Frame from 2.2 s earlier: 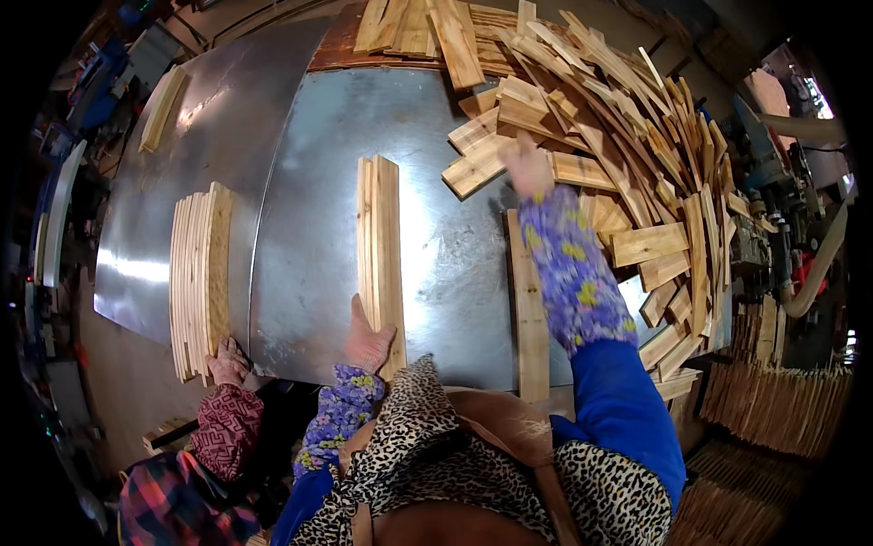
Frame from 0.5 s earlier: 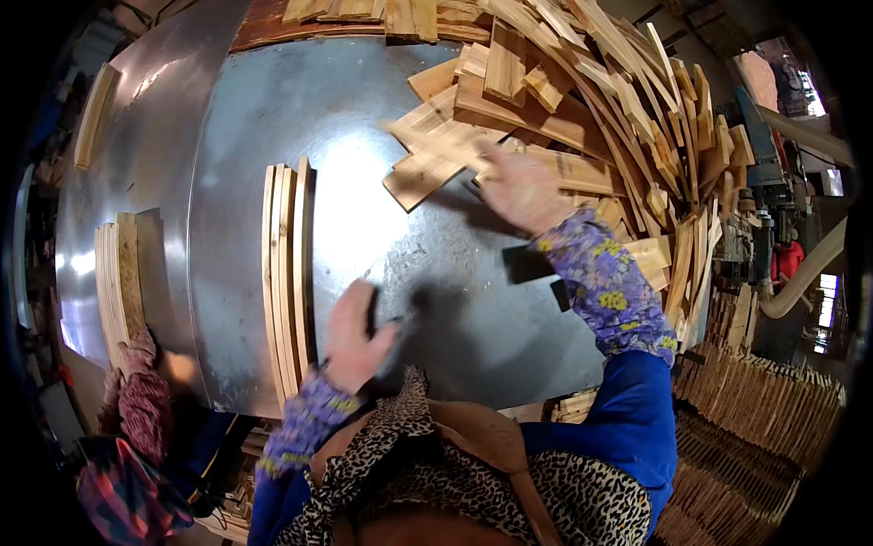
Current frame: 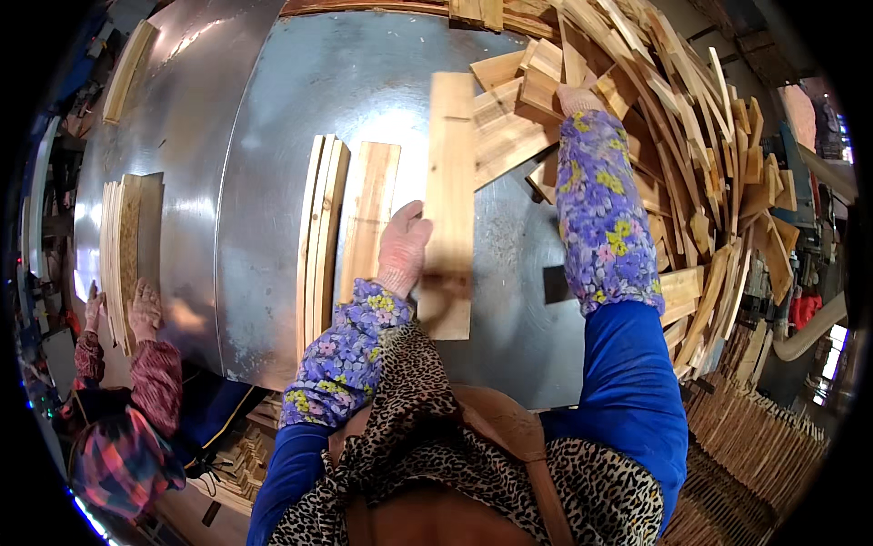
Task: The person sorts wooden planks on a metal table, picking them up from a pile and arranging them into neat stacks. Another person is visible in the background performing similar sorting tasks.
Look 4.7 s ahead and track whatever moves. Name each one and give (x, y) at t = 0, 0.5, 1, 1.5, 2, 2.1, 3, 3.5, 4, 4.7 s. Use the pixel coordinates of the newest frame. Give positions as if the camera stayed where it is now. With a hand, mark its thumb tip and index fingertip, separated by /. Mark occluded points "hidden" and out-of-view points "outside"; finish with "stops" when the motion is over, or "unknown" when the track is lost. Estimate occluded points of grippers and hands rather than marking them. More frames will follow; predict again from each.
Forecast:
wide pale plank: (449, 205) (427, 234) (408, 235) (375, 258) (410, 279) (394, 280) (270, 333) (290, 287) stops
pale streaked plank: (576, 61) (525, 213) (429, 268) (400, 282) (423, 278) (408, 283) (279, 339) (297, 286) stops
golden knotted planks: (665, 279) (665, 279) (665, 279) (572, 300) (450, 287) (451, 297) (288, 353) (302, 280) stops
orange-brown plank: hidden hidden hidden (656, 358) (656, 358) (656, 358) (656, 358) (621, 369) (625, 354) (556, 305)
left hand: (428, 222)/(424, 208) (427, 272)/(425, 262) (419, 340)/(404, 315) (381, 349)/(363, 326) (414, 359)/(380, 312) (392, 349)/(369, 306) (287, 383)/(252, 344) (442, 415)/(425, 374) (568, 361)/(557, 339) (512, 306)/(501, 285)
right hand: (545, 89)/(570, 88) (526, 330)/(498, 315) (656, 293)/(637, 295) (536, 323)/(539, 317) (411, 373)/(426, 356) (421, 378)/(427, 359) (392, 407)/(400, 367) (597, 362)/(601, 321) (718, 286)/(737, 278) (658, 286)/(697, 269)

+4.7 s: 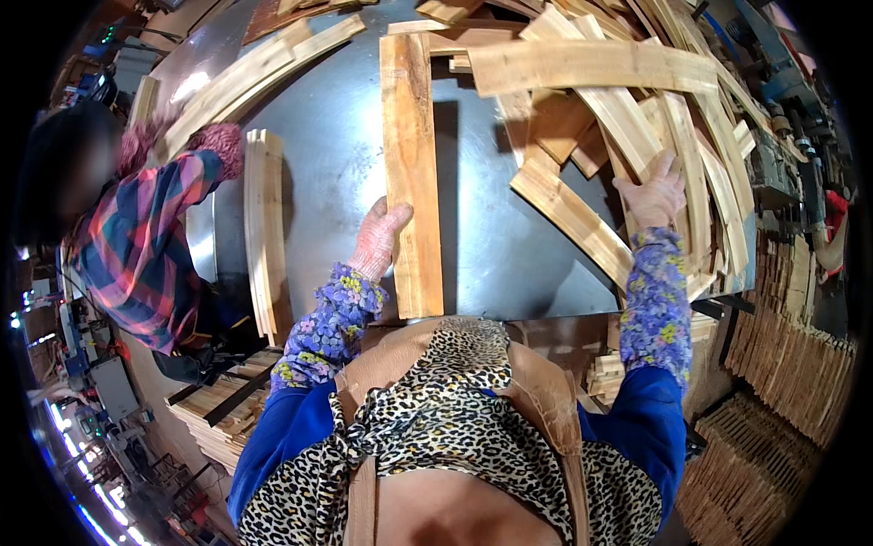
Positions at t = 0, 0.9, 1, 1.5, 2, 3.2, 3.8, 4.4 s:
orange-brown plank: (412, 177) (411, 105) (575, 134) (687, 362) (680, 339) hidden hidden hidden
pale wooden plank: (573, 218) (372, 163) (402, 200) (409, 192) (430, 190) (322, 189) (345, 205) (381, 209)
honey-colored plank: hidden (488, 94) (488, 94) (488, 94) (488, 94) (449, 184) (351, 219) (384, 210)
light grained plank: hidden (584, 250) (584, 250) (584, 250) (584, 250) (584, 250) (563, 231) (412, 199)
left hand: (407, 209)/(407, 196) (391, 180)/(399, 165) (419, 199)/(413, 174) (438, 209)/(413, 189) (419, 219)/(374, 206) (324, 263)/(325, 238) (346, 262)/(339, 244) (367, 239)/(396, 242)
right hand: (623, 182)/(667, 151) (430, 239)/(440, 221) (530, 262)/(543, 246) (648, 366)/(644, 371) (656, 338)/(651, 351) (529, 139)/(549, 137) (578, 275)/(598, 240) (458, 208)/(477, 187)

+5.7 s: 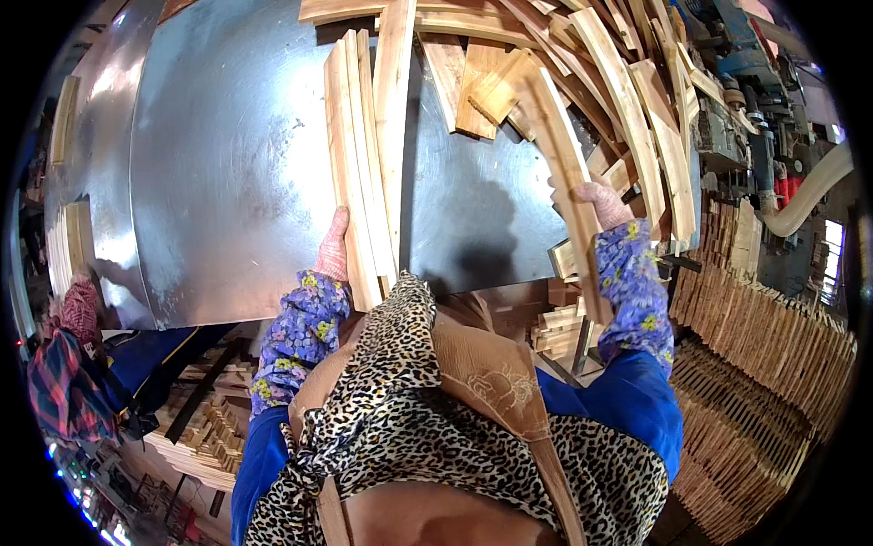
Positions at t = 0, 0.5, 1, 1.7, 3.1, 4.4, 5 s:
pale wooden plank: (342, 171) (330, 160) (274, 178) (307, 164) hidden hidden hidden
honey-colored plank: (356, 167) (344, 156) (283, 180) (317, 168) hidden hidden hidden
light grained plank: (370, 161) (354, 152) hidden hidden hidden hidden hidden
long cream plank: (393, 123) (372, 143) hidden hidden hidden hidden hidden
light tan plank: (569, 184) (384, 136) (301, 179) (334, 166) hidden hidden hidden
pale plank with dark knots: (625, 116) (625, 116) (602, 127) (362, 154) hidden hidden hidden
wide yellowish plank: hidden hidden hidden hidden (247, 186) (226, 177) (220, 193)
pair of pale knotted planks: hidden hidden hidden hidden (332, 165) (242, 177) (237, 192)
left hand: (337, 205)/(372, 206) (350, 213)/(372, 210) (317, 249)/(265, 223) (353, 243)/(298, 209) (230, 244)/(245, 226) (239, 236)/(202, 218) (490, 187)/(470, 154)
right hand: (575, 185)/(563, 167) (481, 99)/(494, 85) (607, 145)/(608, 145) (512, 130)/(527, 113) (330, 244)/(337, 223) (311, 221)/(312, 191) (520, 191)/(539, 187)

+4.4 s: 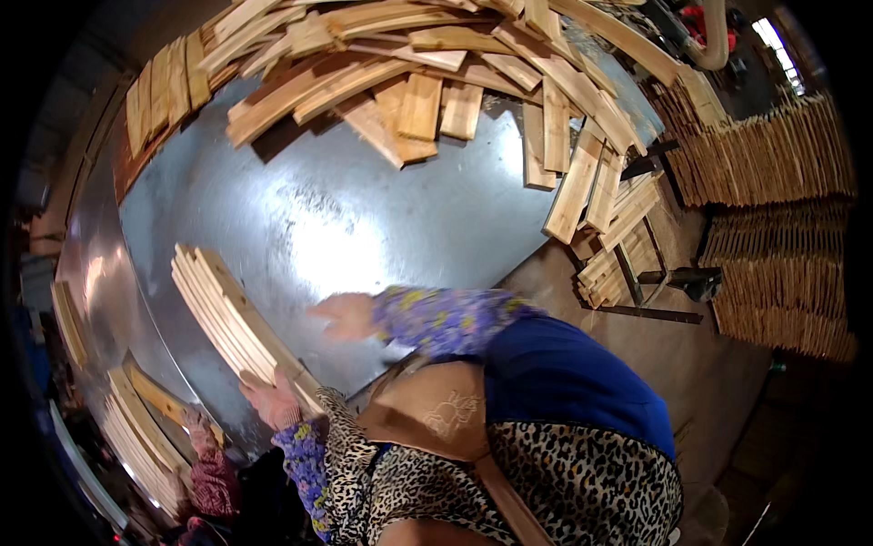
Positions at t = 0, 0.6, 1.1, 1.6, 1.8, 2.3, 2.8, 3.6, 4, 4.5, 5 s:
yellow pine plank: (555, 123) (545, 133) (450, 159) (363, 288) (377, 304) (304, 276) (205, 393) (192, 388) hidden hidden hidden
light pine plank: (573, 184) (573, 184) (522, 203) (338, 217) (339, 261) (289, 232) (214, 382) (239, 428) stops
reddish streaked plank: hidden hidden hidden hidden hidden (352, 97) (370, 125) (318, 275) (186, 356) (200, 380) (200, 380)
brown wooden plank: hidden hidden hidden hidden hidden hidden hidden (291, 93) (291, 93) (338, 140) (390, 160)
pair of light planks: hidden hidden hidden hidden hidden hidden hidden hidden (359, 92) (386, 119) (439, 144)
left hand: (279, 368)/(239, 369) (461, 207)/(428, 190) (447, 262)/(407, 247) (375, 332)/(334, 316) (353, 296)/(327, 277) (351, 247)/(318, 246) (217, 417)/(212, 403) (313, 275)/(314, 233) (211, 380)/(177, 383) (281, 235)/(239, 215) (392, 220)/(396, 222)
right hand: (333, 324)/(319, 298) (488, 194)/(502, 180) (565, 203)/(546, 166) (434, 226)/(406, 182) (390, 257)/(380, 225) (324, 226)/(322, 223) (394, 157)/(386, 116) (319, 249)/(317, 274) (328, 86)/(330, 111) (370, 130)/(363, 133) (448, 103)/(433, 120)

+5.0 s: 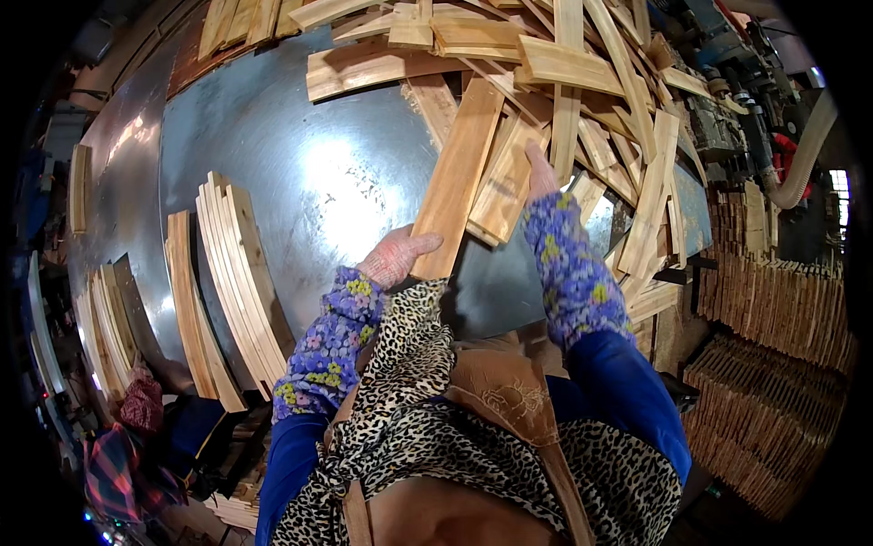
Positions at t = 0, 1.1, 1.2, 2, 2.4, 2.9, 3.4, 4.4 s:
brown wooden plank: (457, 177) (218, 293) stops
pair of light planks: (507, 177) (323, 235) (327, 240) (279, 272) (278, 281) (278, 281) (278, 281) hidden
smooth tan plank: hidden hidden hidden (476, 87) (498, 91) (297, 262) stops
cream wooden plank: hidden hidden hidden hidden hidden (382, 157) (330, 204) (191, 296)
pinkish wooden plank: hidden hidden hidden (446, 126) (446, 126) (443, 132) (437, 143) (294, 285)
left hand: (438, 239)/(439, 237) (369, 309)/(365, 277) (362, 315)/(361, 281) (328, 366)/(287, 343) (379, 279)/(352, 258) (390, 224)/(394, 214) (343, 292)/(324, 281) (195, 355)/(189, 348)
right hand: (533, 145)/(511, 151) (335, 264)/(353, 231) (339, 262)/(356, 232) (392, 197)/(398, 178) (498, 119)/(538, 99) (422, 168)/(443, 141) (440, 183)/(447, 158) (365, 280)/(370, 257)

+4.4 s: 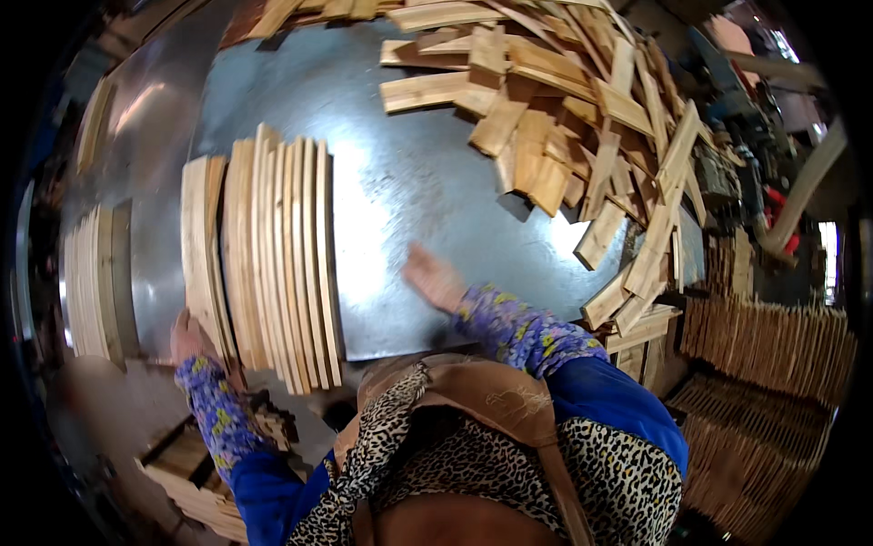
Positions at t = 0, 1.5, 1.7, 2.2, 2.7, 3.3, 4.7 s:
pink-grained plank: (436, 91) (332, 236) (319, 239) (317, 225) (317, 225) hidden hidden
short golden plank: (502, 116) (414, 225) (370, 250) (328, 233) (328, 233) hidden hidden
broad knotted plank: hidden (458, 95) (458, 95) (464, 96) (488, 166) (338, 257) (324, 256)
pale knotted plank: hidden hidden hidden hidden hidden (397, 230) (356, 252)
slim pale plank: hidden hidden hidden hidden hidden (408, 214) (401, 241)
left hand: (191, 317)/(183, 310) (348, 337)/(342, 322) (349, 348)/(332, 338) (381, 329)/(367, 316) (385, 262)/(379, 254) (401, 274)/(379, 260) (342, 300)/(334, 285)
right hand: (405, 266)/(409, 247) (411, 222)/(409, 218) (356, 268)/(369, 249) (464, 90)/(451, 107) (492, 187)/(481, 188) (410, 273)/(416, 249) (382, 241)/(392, 234)

